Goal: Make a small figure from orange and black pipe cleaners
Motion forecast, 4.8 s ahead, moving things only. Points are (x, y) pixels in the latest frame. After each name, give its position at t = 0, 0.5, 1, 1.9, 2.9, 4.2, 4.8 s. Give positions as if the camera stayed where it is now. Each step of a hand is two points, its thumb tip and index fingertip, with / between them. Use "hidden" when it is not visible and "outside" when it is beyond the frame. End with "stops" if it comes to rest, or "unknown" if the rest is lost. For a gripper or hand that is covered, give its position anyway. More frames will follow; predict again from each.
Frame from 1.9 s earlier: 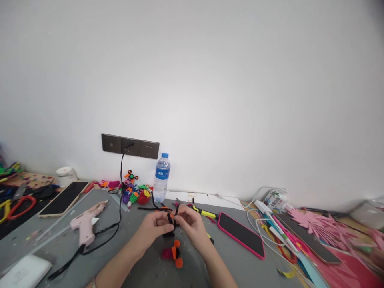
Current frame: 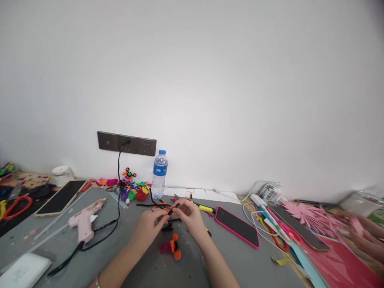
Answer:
black pipe cleaner, folded short: (171, 210) (172, 206) (169, 210) (165, 207) (171, 221) (169, 215) (168, 226)
left hand: (169, 215)/(173, 220) (170, 211)/(169, 208) (169, 207)/(169, 216) (168, 209)/(165, 209) (175, 229)/(169, 231) (167, 218)/(166, 225) (160, 218)/(158, 218)
right hand: (173, 208)/(174, 209) (177, 203)/(178, 206) (173, 211)/(169, 213) (174, 214)/(169, 221) (172, 224)/(174, 224) (171, 216)/(171, 212) (177, 217)/(176, 219)

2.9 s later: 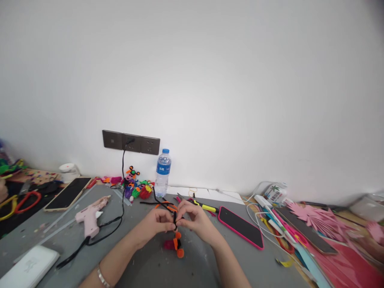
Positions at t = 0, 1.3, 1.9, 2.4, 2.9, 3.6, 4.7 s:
black pipe cleaner: (177, 219) (177, 219) (177, 219) (165, 222) (168, 204) (183, 201) (184, 204)
left hand: (178, 226)/(172, 228) (171, 216)/(169, 223) (163, 216)/(162, 215) (155, 225)/(159, 227) (158, 205)/(158, 209) (175, 216)/(174, 222) (175, 216)/(166, 220)
right hand: (175, 222)/(177, 222) (174, 214)/(174, 211) (180, 216)/(179, 217) (180, 218)/(180, 218) (175, 216)/(173, 219) (178, 204)/(174, 206) (177, 207)/(176, 207)

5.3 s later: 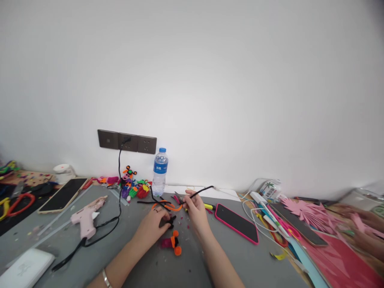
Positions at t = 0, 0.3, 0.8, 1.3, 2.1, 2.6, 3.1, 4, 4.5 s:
black pipe cleaner: (199, 192) (194, 194) (196, 193) (187, 202) (188, 206) (186, 207) (183, 206) (190, 202) (184, 208)
left hand: (167, 225)/(171, 222) (166, 228)/(172, 222) (171, 221)/(173, 220) (169, 210)/(170, 208) (168, 208)/(169, 207) (168, 205)/(168, 205) (170, 207)/(170, 209) (175, 217)/(174, 217) (171, 206)/(166, 216)
right hand: (186, 195)/(187, 192) (183, 196)/(183, 193) (184, 196)/(184, 194) (173, 204)/(176, 204) (172, 206)/(175, 207) (174, 210)/(174, 209) (176, 212)/(174, 214) (179, 205)/(179, 204) (170, 211)/(171, 210)

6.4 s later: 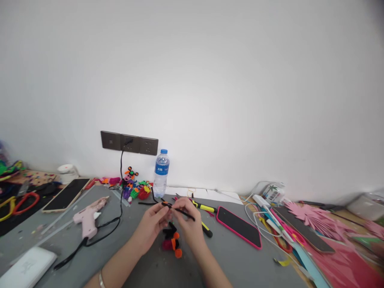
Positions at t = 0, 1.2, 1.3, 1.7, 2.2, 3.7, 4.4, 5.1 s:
black pipe cleaner: (178, 210) (176, 217) (176, 219) (176, 209) (173, 211) (168, 207) (175, 221) (171, 209)
left hand: (169, 206)/(169, 207) (178, 229)/(171, 228) (179, 231)/(172, 232) (174, 217)/(172, 214) (171, 213)/(170, 218) (171, 209)/(171, 207) (181, 228)/(171, 226) (169, 212)/(169, 211)
right hand: (173, 209)/(174, 210) (177, 223)/(175, 214) (176, 226)/(174, 217) (176, 208)/(177, 209) (173, 210)/(175, 211) (176, 208)/(175, 206) (175, 221)/(174, 216) (175, 208)/(172, 206)

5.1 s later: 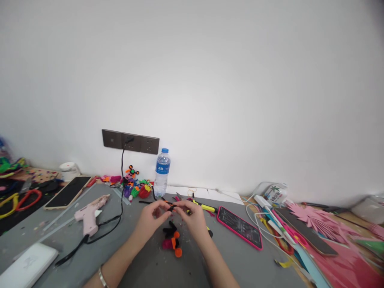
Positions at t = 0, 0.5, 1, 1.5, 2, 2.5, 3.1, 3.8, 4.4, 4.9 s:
black pipe cleaner, folded short: (172, 226) (172, 226) (172, 226) (172, 226) (172, 226) (173, 225) (172, 216) (170, 212) (169, 212) (173, 211)
left hand: (170, 212)/(170, 210) (169, 210)/(169, 208) (168, 209)/(169, 207) (167, 208)/(168, 206) (167, 207)/(167, 204) (166, 205)/(165, 201) (167, 208)/(165, 200) (169, 209)/(168, 205) (170, 209)/(169, 207) (172, 212)/(171, 209)
right hand: (176, 207)/(173, 205) (176, 207)/(172, 205) (174, 206)/(172, 207) (173, 210)/(173, 202) (176, 208)/(174, 209) (172, 224)/(172, 223) (175, 217)/(171, 213) (170, 210)/(171, 208) (170, 211)/(171, 208) (176, 215)/(170, 210)

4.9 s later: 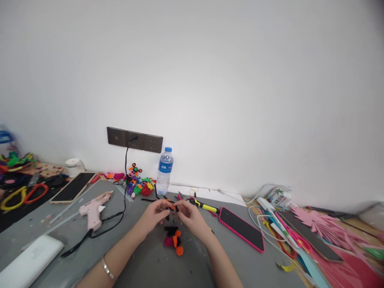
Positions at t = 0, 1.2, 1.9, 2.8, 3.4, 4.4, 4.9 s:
black pipe cleaner, folded short: (175, 210) (180, 229) (178, 227) (175, 222) stops
black pipe cleaner: (172, 210) (178, 229) (176, 228) (174, 226) (171, 229) stops
straight black pipe cleaner: (155, 201) (155, 201) (154, 203) (171, 205) (172, 203) (166, 221) (166, 221)
bent black pipe cleaner: (158, 198) (158, 198) (158, 198) (165, 202) (166, 207) (165, 196) (167, 199)
left hand: (174, 210)/(173, 207) (182, 229)/(181, 228) (179, 231)/(181, 228) (174, 221)/(177, 213) (167, 209)/(171, 204) (162, 203)/(167, 201) (164, 204)/(168, 203)
right hand: (178, 214)/(172, 208) (175, 213)/(169, 208) (177, 209)/(171, 211) (185, 199)/(183, 199) (182, 201)/(181, 200) (183, 202)/(179, 195) unknown

